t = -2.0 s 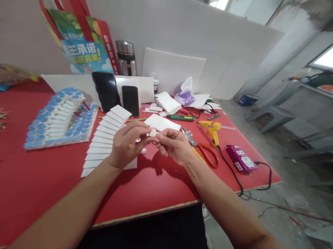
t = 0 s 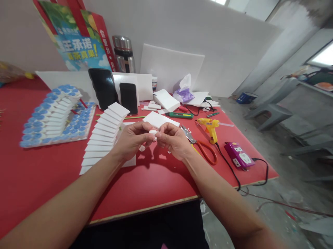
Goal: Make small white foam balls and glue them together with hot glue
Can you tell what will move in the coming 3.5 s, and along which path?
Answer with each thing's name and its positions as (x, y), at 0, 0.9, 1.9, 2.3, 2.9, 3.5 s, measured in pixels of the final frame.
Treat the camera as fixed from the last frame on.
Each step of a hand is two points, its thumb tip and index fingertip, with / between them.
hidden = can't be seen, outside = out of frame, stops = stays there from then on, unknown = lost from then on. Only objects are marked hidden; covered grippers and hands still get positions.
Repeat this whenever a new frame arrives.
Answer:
left hand: (157, 137)/(152, 133) (161, 143)/(155, 139) (157, 136)/(159, 126) (158, 135)/(159, 127) (159, 134)/(162, 128) (159, 135)/(162, 128)
right hand: (155, 133)/(163, 135) (157, 137)/(163, 140) (160, 131)/(163, 125) (159, 132)/(163, 126) (159, 130)/(163, 125) (167, 121)/(171, 125)

